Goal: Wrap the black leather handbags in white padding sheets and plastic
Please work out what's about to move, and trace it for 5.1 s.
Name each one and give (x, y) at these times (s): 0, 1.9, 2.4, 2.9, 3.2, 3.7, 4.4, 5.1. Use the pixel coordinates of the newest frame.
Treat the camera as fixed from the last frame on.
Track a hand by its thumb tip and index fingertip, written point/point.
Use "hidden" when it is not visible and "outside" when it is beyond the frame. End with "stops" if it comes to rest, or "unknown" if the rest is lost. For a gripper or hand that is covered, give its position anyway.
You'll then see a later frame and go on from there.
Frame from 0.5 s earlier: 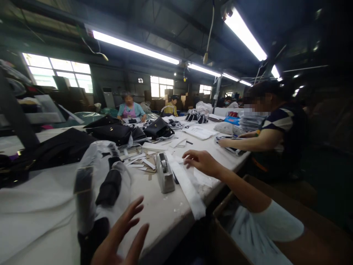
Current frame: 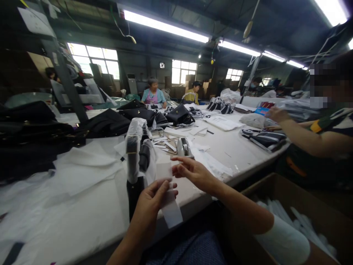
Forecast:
translucent plastic sleeve: hidden hidden (217, 164) (190, 176) (157, 233) outside outside (120, 245)
right hand: (177, 168)/(170, 161) (215, 169)/(213, 171) (216, 156)/(216, 156) (192, 183)/(193, 185) (164, 228)/(161, 224) (127, 227)/(133, 234) (117, 244)/(118, 247) (137, 218)/(134, 213)

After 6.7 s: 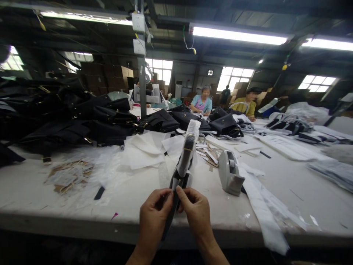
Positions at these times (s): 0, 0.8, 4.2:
translucent plastic sleeve: (170, 211) (173, 204) (176, 194)
left hand: (173, 195)/(172, 194) (172, 197)/(177, 192) (180, 200)/(173, 193)
right hand: (177, 188)/(176, 198) (178, 186)/(177, 199) (212, 195)/(212, 202)

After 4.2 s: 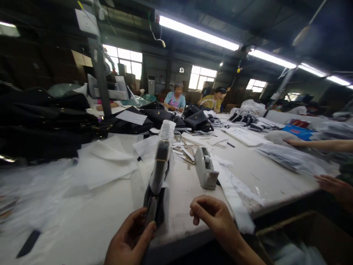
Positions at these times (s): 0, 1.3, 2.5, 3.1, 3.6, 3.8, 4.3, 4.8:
black leather handbag with wrapped handle: (160, 177) (161, 171) (166, 173) (162, 173) (161, 174) (162, 176) (162, 174) (159, 179)
translucent plastic sleeve: (151, 213) (148, 216) (156, 217) (152, 218) (151, 218) (151, 221) (151, 214) (147, 232)
left hand: (155, 222)/(147, 211) (151, 226)/(149, 207) (155, 229)/(154, 208) (151, 231)/(150, 210) (152, 233)/(149, 210) (151, 230)/(136, 201) (152, 230)/(135, 201) (147, 226)/(148, 216)
right hand: (192, 205)/(192, 211) (149, 206)/(155, 219) (161, 220)/(162, 224) (153, 215)/(149, 220) (151, 217)/(145, 230) (156, 222)/(150, 225) (149, 218)/(142, 223) (182, 206)/(178, 190)

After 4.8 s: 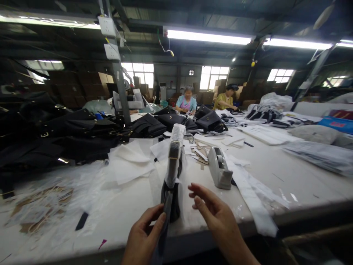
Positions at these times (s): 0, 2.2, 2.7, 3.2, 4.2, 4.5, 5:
black leather handbag with wrapped handle: (173, 177) (168, 171) (168, 171) (168, 171) (171, 175) stops
translucent plastic sleeve: hidden (240, 163) (250, 152) (216, 219) outside outside outside
right hand: (193, 198)/(190, 185) (244, 158)/(246, 158) (258, 142)/(258, 144) (217, 211)/(214, 213) (161, 250)/(165, 262) (157, 255)/(157, 262) (169, 237)/(164, 236)

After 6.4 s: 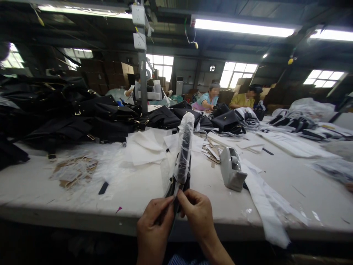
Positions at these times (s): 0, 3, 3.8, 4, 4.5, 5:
translucent plastic sleeve: (174, 208) (175, 200) (172, 198) (172, 198) (176, 203) (174, 207)
left hand: (173, 206)/(174, 199) (177, 200)/(171, 197) (174, 203)/(173, 196) (174, 202)/(176, 198) (177, 202)/(179, 202) (179, 202)/(182, 207)
right hand: (177, 189)/(179, 207) (204, 205)/(203, 214) (171, 192)/(176, 206) (173, 197)/(175, 207) (182, 200)/(180, 206) (181, 199)/(176, 201)

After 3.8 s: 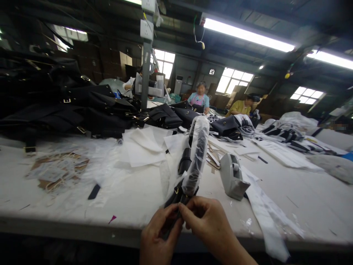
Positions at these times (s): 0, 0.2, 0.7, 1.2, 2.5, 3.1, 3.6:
black leather handbag with wrapped handle: (189, 166) (189, 166) (194, 169) (189, 170) (187, 177) (187, 177) (198, 180)
translucent plastic sleeve: (180, 211) (180, 212) (184, 217) (182, 222) (181, 222) hidden hidden
left hand: (183, 218)/(179, 208) (183, 216)/(183, 210) (187, 217)/(186, 215) (190, 218)/(190, 222) (179, 216)/(181, 215) (192, 196)/(174, 183) (205, 209)/(187, 186)
right hand: (178, 205)/(184, 220) (182, 211)/(183, 222) (192, 214)/(189, 220) (189, 212)/(183, 214) (205, 225)/(199, 209) (197, 229)/(194, 203) (233, 193)/(226, 170)

